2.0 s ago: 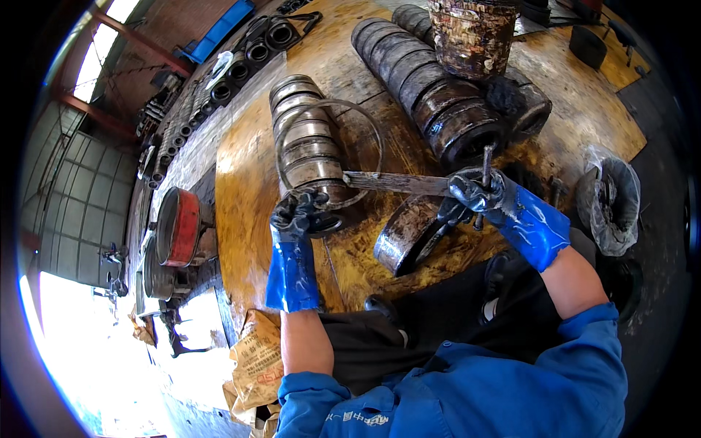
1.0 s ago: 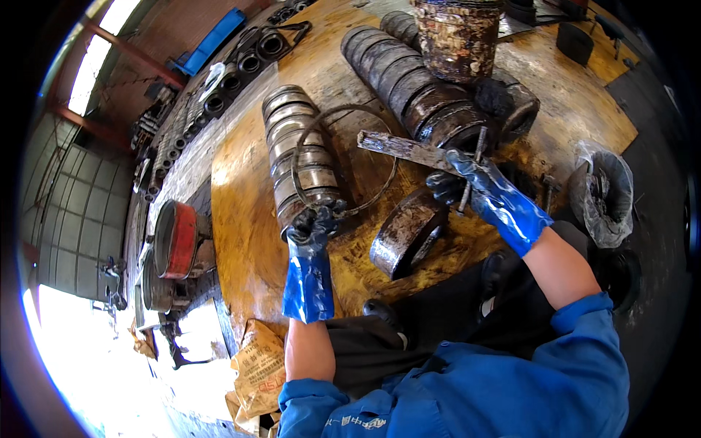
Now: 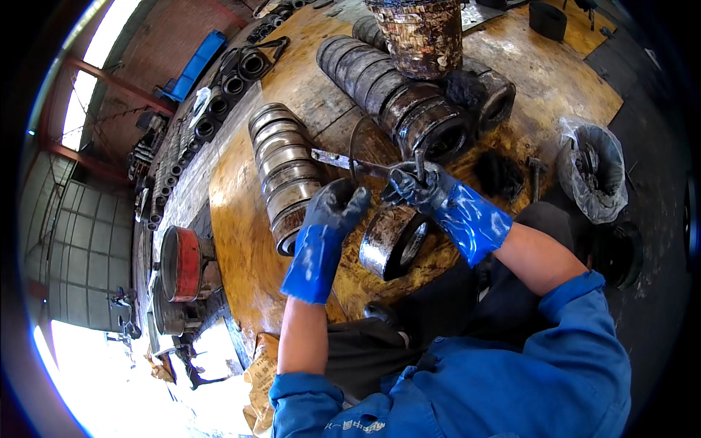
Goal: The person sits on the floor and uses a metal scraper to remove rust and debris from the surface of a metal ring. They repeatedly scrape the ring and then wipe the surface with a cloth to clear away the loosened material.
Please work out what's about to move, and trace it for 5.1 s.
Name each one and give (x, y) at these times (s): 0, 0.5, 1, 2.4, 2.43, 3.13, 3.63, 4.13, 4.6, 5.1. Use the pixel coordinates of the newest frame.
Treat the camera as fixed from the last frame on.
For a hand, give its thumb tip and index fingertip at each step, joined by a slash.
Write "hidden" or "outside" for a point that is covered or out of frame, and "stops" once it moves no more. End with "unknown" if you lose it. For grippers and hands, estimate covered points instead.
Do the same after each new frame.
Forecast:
thin metal ring: (375, 159) (297, 177) (242, 181) (334, 190) (336, 186) (323, 185) (334, 120) hidden hidden hidden
flat metal scraper: (356, 165) (354, 171) (340, 201) (357, 161) (357, 154) (606, 183) (598, 231) (560, 261) (542, 217) hidden
left hand: (360, 195)/(355, 193) (292, 206)/(297, 202) (258, 217)/(262, 204) (311, 225)/(315, 216) (311, 223)/(315, 213) (302, 219)/(306, 212) (312, 155)/(317, 143) (378, 46)/(377, 38) (316, 190)/(332, 173) (312, 202)/(332, 183)
right hand: (404, 165)/(394, 172) (403, 173)/(393, 180) (381, 199)/(368, 222) (415, 152)/(399, 173) (417, 146)/(400, 166) (606, 201)/(607, 200) (596, 256)/(599, 252) (560, 286)/(562, 278) (553, 231)/(544, 231) (561, 151)/(555, 140)

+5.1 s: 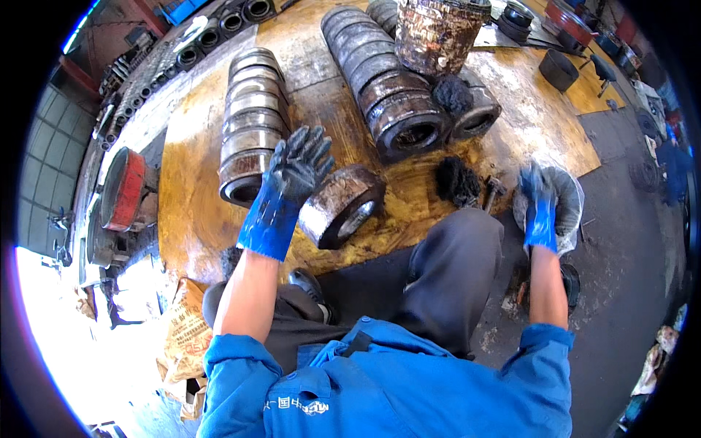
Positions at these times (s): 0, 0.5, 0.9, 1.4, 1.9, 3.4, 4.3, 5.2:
round steel bearing housing: (342, 207) (342, 207) (342, 214) (336, 202) (337, 190) (333, 187) (335, 210) (329, 226)
left hand: (280, 141)/(306, 129) (289, 197)/(293, 192) (306, 228)/(314, 225) (293, 203)/(293, 201) (301, 178)/(302, 178) (326, 223)/(333, 224) (283, 210)/(304, 206) (289, 212)/(298, 215)
right hand: (532, 180)/(529, 171) (354, 153)/(349, 144) (341, 171)/(337, 168) (353, 163)/(354, 158) (356, 167)/(359, 157) (353, 222)/(348, 218) (346, 200)/(349, 196) (373, 212)/(380, 204)

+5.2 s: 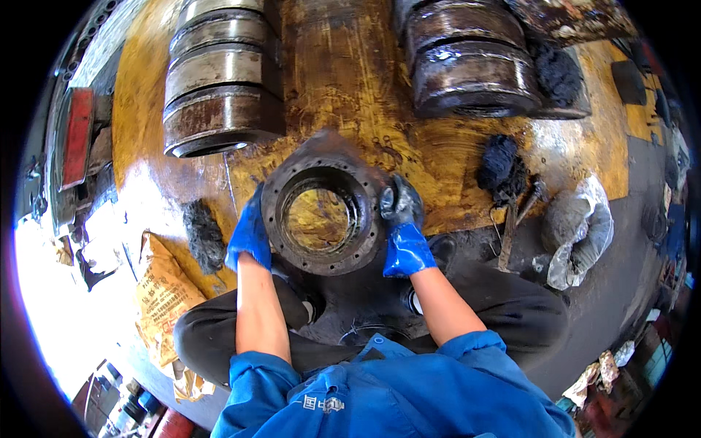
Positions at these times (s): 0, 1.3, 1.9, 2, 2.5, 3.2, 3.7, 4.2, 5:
round steel bearing housing: (323, 208) (305, 185) stops
left hand: (264, 187)/(278, 185) (313, 211)/(351, 210) (266, 236)/(289, 228) (259, 230)/(272, 218) (262, 218)/(260, 195) (201, 261)/(185, 238) (290, 221)/(285, 190) (320, 207)/(313, 182) (312, 199)/(304, 176)
right hand: (387, 191)/(397, 177) (348, 216)/(340, 210) (357, 216)/(348, 206) (357, 210)/(348, 199) (375, 188)/(361, 174) (343, 181)/(312, 168) (362, 210)/(342, 190) (318, 213)/(320, 207) (318, 180)/(300, 183)

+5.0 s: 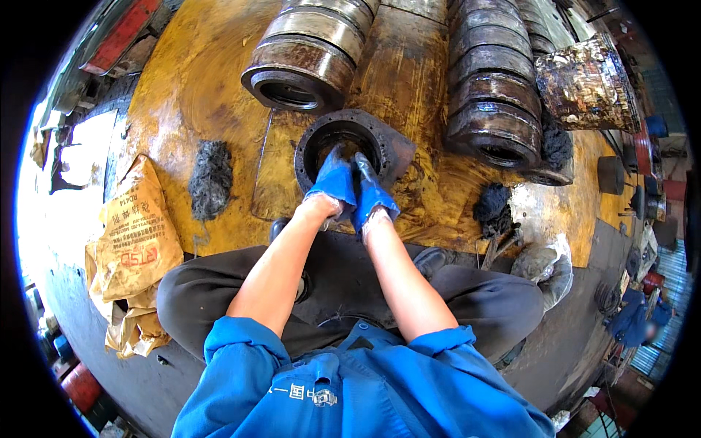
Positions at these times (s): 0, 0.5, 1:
left hand: (357, 174)/(356, 154) (351, 179)/(349, 172) (170, 330)/(170, 315)
right hand: (365, 162)/(343, 161) (364, 185)/(356, 181) (314, 317)/(314, 310)

